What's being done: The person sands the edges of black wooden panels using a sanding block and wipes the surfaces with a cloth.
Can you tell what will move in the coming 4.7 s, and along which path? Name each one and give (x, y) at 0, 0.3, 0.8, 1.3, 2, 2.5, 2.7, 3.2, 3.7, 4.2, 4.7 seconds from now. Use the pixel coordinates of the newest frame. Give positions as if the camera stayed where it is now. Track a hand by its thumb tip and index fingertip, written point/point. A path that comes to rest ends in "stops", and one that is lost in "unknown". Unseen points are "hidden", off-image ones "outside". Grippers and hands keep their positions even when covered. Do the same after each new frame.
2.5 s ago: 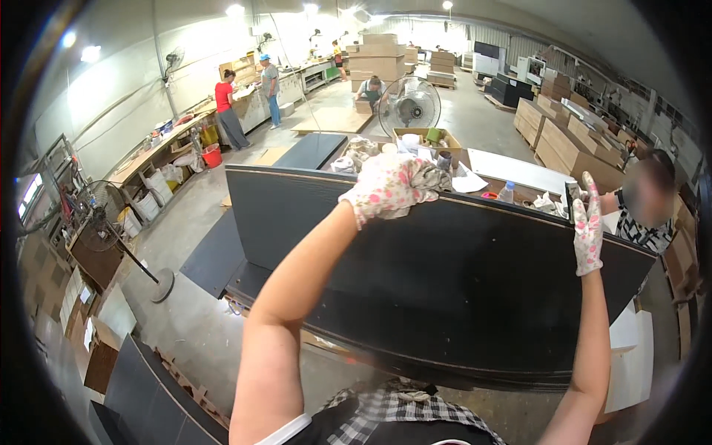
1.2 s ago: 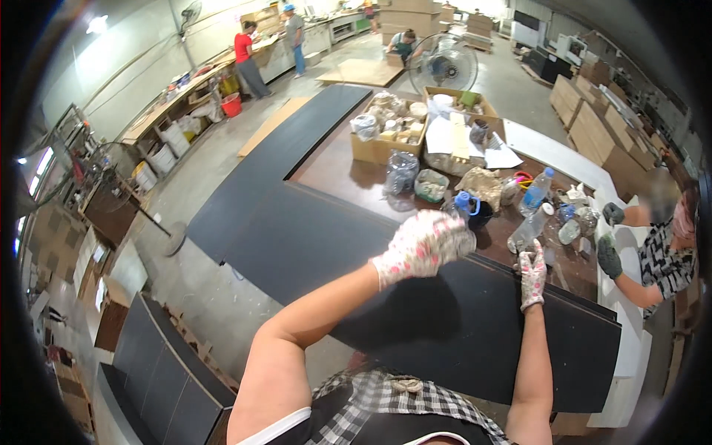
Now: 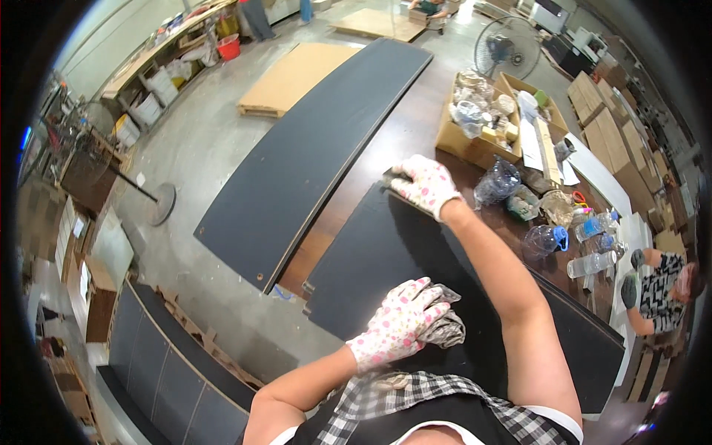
crumpled grey cloth: (444, 320) (445, 321) (444, 320) (435, 328) (429, 332) (437, 332) (441, 334) (440, 340) (439, 333) (430, 332) (439, 329)
small dark sanding block: (396, 178) (405, 176) (397, 187) (398, 200) (527, 272) (470, 239) (455, 237) (413, 216) (497, 253) (517, 268) (539, 283)
left hand: (426, 337)/(446, 304) (429, 336)/(451, 304) (423, 337)/(446, 303) (413, 338)/(438, 308) (408, 343)/(433, 312) (411, 348)/(438, 312) (415, 350)/(443, 315) (415, 350)/(445, 312) (417, 347)/(440, 316) (411, 341)/(434, 314) (418, 338)/(449, 311)
right hand: (395, 184)/(397, 173) (405, 180)/(407, 169) (401, 196)/(402, 181) (402, 211)/(405, 200) (524, 273)/(531, 267) (470, 246)/(478, 235) (451, 242)/(460, 233) (409, 223)/(420, 215) (495, 258)/(503, 252) (516, 271)/(521, 268) (542, 288)/(547, 285)

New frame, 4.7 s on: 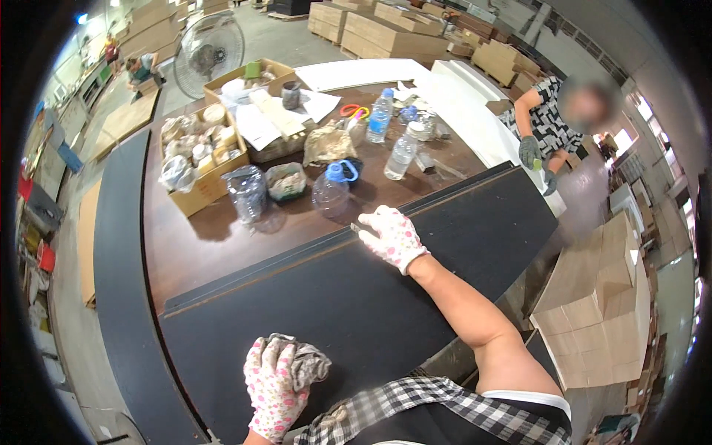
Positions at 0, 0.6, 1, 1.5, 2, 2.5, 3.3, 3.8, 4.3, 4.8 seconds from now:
crumpled grey cloth: (305, 362) (413, 276) (442, 239) (435, 243) (435, 242) (435, 243) (423, 240) (407, 233) (416, 229) (423, 229)
small dark sanding block: (359, 228) (476, 177) (500, 171) (501, 170) (516, 172) (505, 177) (530, 193) (550, 233) (544, 236) (516, 272)
left hand: (303, 380)/(291, 347) (406, 293)/(410, 258) (438, 252)/(441, 223) (432, 252)/(434, 228) (434, 251)/(436, 226) (430, 253)/(433, 227) (428, 246)/(422, 222) (409, 236)/(412, 218) (418, 232)/(420, 217) (422, 235)/(427, 216)
right hand: (365, 230)/(370, 221) (471, 180)/(473, 180) (497, 172)/(497, 171) (501, 171)/(499, 168) (515, 175)/(516, 172) (505, 178)/(506, 178) (533, 198)/(529, 192) (546, 240)/(551, 231) (542, 243)/(545, 237) (518, 280)/(518, 272)

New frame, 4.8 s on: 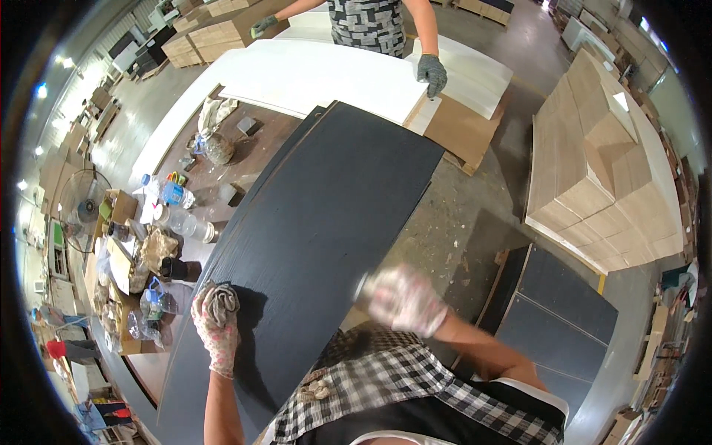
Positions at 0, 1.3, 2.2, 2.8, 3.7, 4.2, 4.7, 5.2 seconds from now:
crumpled grey cloth: (222, 303) outside outside outside outside outside (262, 371) (350, 169)
small dark sanding block: (365, 289) (262, 426) outside outside outside (308, 361) (436, 153) (477, 233)
left hand: (230, 305)/(216, 290) outside/(292, 444) outside outside outside outside (269, 377)/(244, 356) (351, 181)/(342, 155)
right hand: (372, 299)/(371, 285) (273, 433)/(266, 425) outside outside outside (308, 362)/(302, 355) (432, 152)/(440, 146) (476, 228)/(479, 223)

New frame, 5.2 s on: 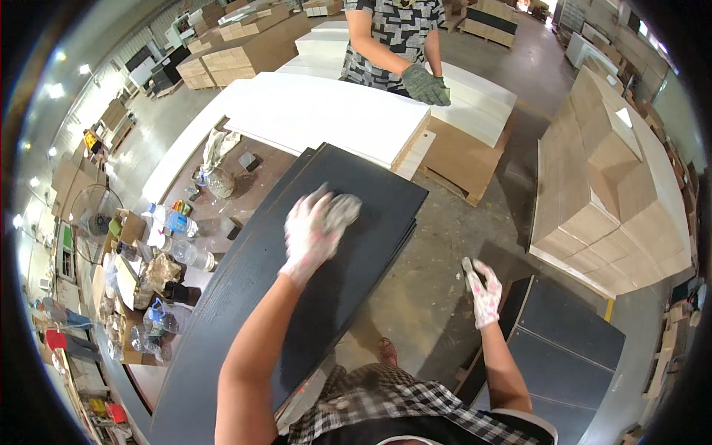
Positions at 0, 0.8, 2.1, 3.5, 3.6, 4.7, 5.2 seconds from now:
crumpled grey cloth: (340, 211) (289, 408) (255, 440) hidden hidden (132, 280) (168, 269)
small dark sanding block: (469, 274) (314, 271) (192, 331) (129, 192) (130, 189) (329, 96) (347, 124)
long black wooden panel: (273, 306) (273, 306) (273, 306) (181, 319) (182, 316) (220, 260) (264, 271)
left hand: (342, 223)/(333, 198) (293, 414)/(283, 397) outside/(254, 437) unknown
right hand: (468, 269)/(472, 264) (323, 283)/(309, 258) (197, 340)/(182, 317) (135, 203)/(128, 175) (136, 200)/(128, 172) (330, 86)/(329, 83) (351, 118)/(343, 114)

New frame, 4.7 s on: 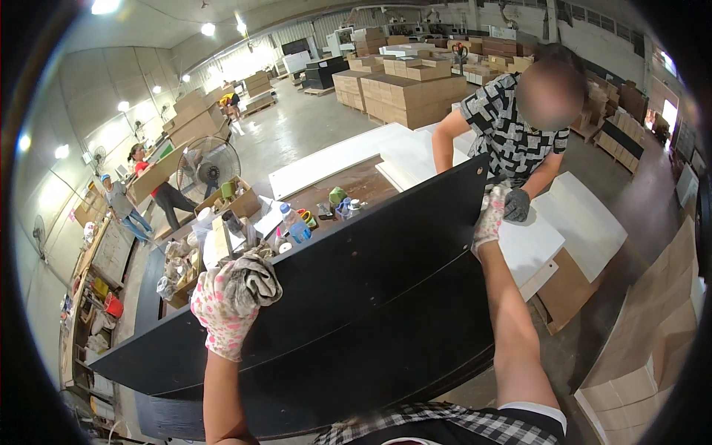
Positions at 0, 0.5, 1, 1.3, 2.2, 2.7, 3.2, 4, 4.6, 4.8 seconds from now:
crumpled grey cloth: (251, 280) (305, 298) (551, 209) (376, 266) (114, 350) (103, 368) (97, 389) hidden hidden hidden
small dark sanding block: (493, 195) (503, 234) (505, 232) (506, 231) (400, 201) (399, 231) (342, 403) (178, 402) (149, 411) (151, 411)
long black wooden panel: (328, 291) (355, 315) (321, 302) (315, 314) (247, 339) (235, 337) (253, 351) (189, 375) (158, 412) (161, 406)
left hand: (252, 279)/(233, 261) (294, 293)/(285, 281) (527, 211)/(530, 183) (361, 282)/(345, 244) (113, 354)/(105, 343) (100, 362)/(109, 358) (94, 385)/(94, 386) unknown
right hand: (499, 187)/(496, 182) (510, 231)/(502, 222) (504, 229)/(501, 216) (512, 226)/(504, 222) (400, 227)/(423, 193) (373, 262)/(375, 225) (348, 409)/(334, 389) (176, 406)/(175, 391) (148, 412)/(148, 408) (147, 412)/(151, 411)

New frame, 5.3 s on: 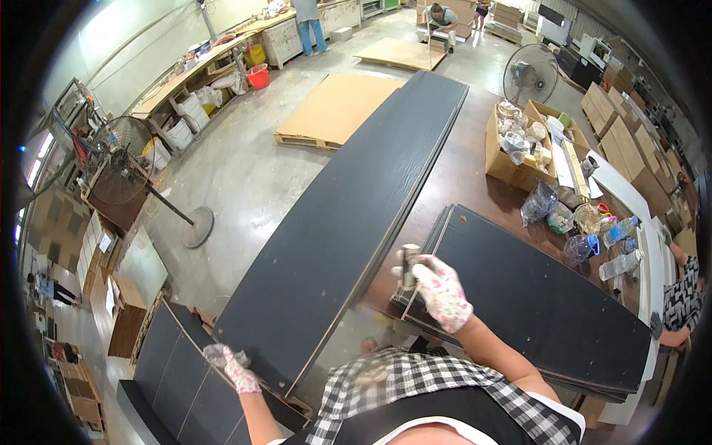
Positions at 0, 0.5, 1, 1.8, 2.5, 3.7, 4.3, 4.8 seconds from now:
crumpled grey cloth: (225, 356) (251, 313) (258, 283) (363, 175) (344, 212) (452, 298) (413, 234) (376, 226)
small dark sanding block: (408, 266) (506, 279) (538, 289) (526, 273) (522, 257) (456, 215) (462, 214) (447, 245)
long black wooden panel: (356, 211) (363, 201) (366, 184) (379, 172) stops
left hand: (219, 349)/(215, 349) (249, 299)/(250, 300) (261, 269)/(247, 272) (359, 177)/(362, 165) (321, 211)/(334, 201) (445, 304)/(460, 282) (405, 243)/(409, 232) (370, 235)/(377, 224)
right hand: (412, 267)/(404, 259) (513, 281)/(508, 266) (544, 293)/(542, 275) (533, 273)/(531, 261) (526, 257)/(524, 244) (456, 221)/(461, 211) (464, 220)/(468, 208) (451, 262)/(452, 243)

